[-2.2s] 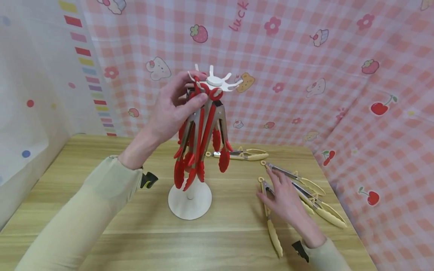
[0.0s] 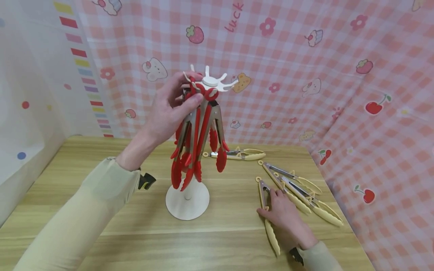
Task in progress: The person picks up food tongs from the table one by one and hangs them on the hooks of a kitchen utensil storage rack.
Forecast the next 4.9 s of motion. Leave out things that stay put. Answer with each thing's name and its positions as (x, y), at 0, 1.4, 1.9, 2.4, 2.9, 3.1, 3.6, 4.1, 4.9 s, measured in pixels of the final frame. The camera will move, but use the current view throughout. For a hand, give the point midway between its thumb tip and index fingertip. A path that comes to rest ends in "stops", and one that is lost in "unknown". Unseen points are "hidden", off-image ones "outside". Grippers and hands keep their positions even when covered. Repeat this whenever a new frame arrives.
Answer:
yellow silicone-tipped steel tongs: (273, 215) (268, 201) (266, 188) (260, 177) (256, 166) (255, 159) (253, 147) (250, 137) (245, 134)
right hand: (262, 196) (257, 185) (255, 176) (253, 170) (250, 160) (251, 155) (249, 144) (248, 134) (244, 128)

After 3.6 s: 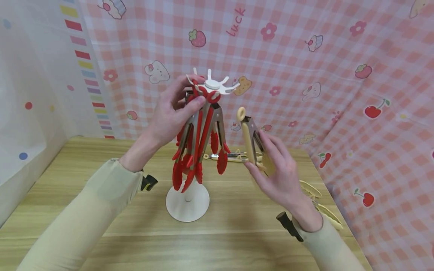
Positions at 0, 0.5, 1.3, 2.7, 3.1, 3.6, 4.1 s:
yellow silicone-tipped steel tongs: (256, 148) (255, 138) (251, 135) (241, 136) (238, 136) (233, 137) (230, 138)
right hand: (250, 146) (249, 136) (245, 130) (236, 132) (233, 133) (230, 134) (226, 136)

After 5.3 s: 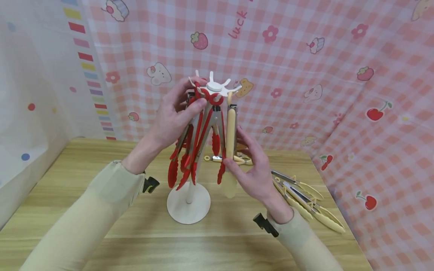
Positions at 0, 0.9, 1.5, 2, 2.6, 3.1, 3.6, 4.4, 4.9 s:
yellow silicone-tipped steel tongs: (312, 205) (312, 205) (312, 205) (312, 205) (312, 205) (312, 205) (309, 201) (308, 200) (313, 196)
right hand: (228, 141) (241, 149) (261, 149) (276, 159) (285, 172) (290, 184) (292, 190) (293, 194) (296, 188)

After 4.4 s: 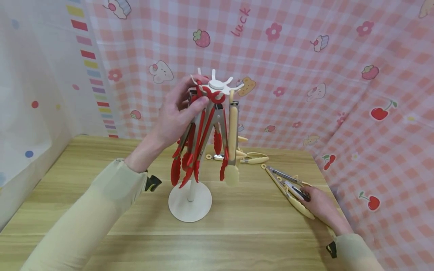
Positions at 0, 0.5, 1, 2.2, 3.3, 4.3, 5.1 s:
yellow silicone-tipped steel tongs: (311, 200) (315, 196) (312, 190) (299, 186) (296, 162) (271, 147) (254, 138)
left hand: (207, 93) (206, 90) (206, 90) (214, 84) (211, 84) (207, 80) (202, 79)
right hand: (295, 193) (298, 188) (296, 179) (278, 167) (269, 154) (257, 143) (246, 137)

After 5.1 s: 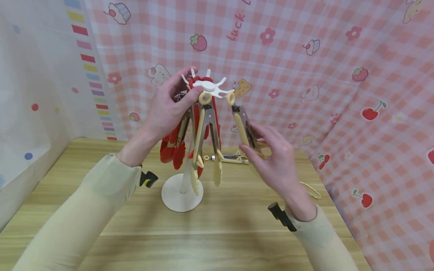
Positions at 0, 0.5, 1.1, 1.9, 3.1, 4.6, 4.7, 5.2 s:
yellow silicone-tipped steel tongs: (247, 135) (243, 135) (239, 135) (230, 138) (222, 138) (219, 138) stops
right hand: (242, 137) (238, 136) (235, 135) (226, 139) (218, 140) stops

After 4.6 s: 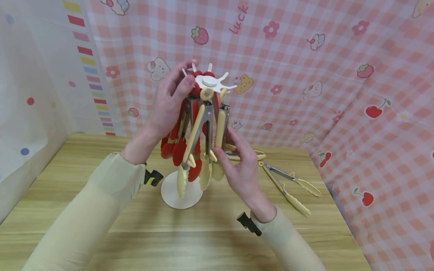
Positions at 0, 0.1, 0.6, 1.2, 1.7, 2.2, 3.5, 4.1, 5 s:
right hand: (217, 137) (217, 136) (217, 137) (221, 144) (223, 151) (232, 160) (256, 163) (267, 166) (272, 177)

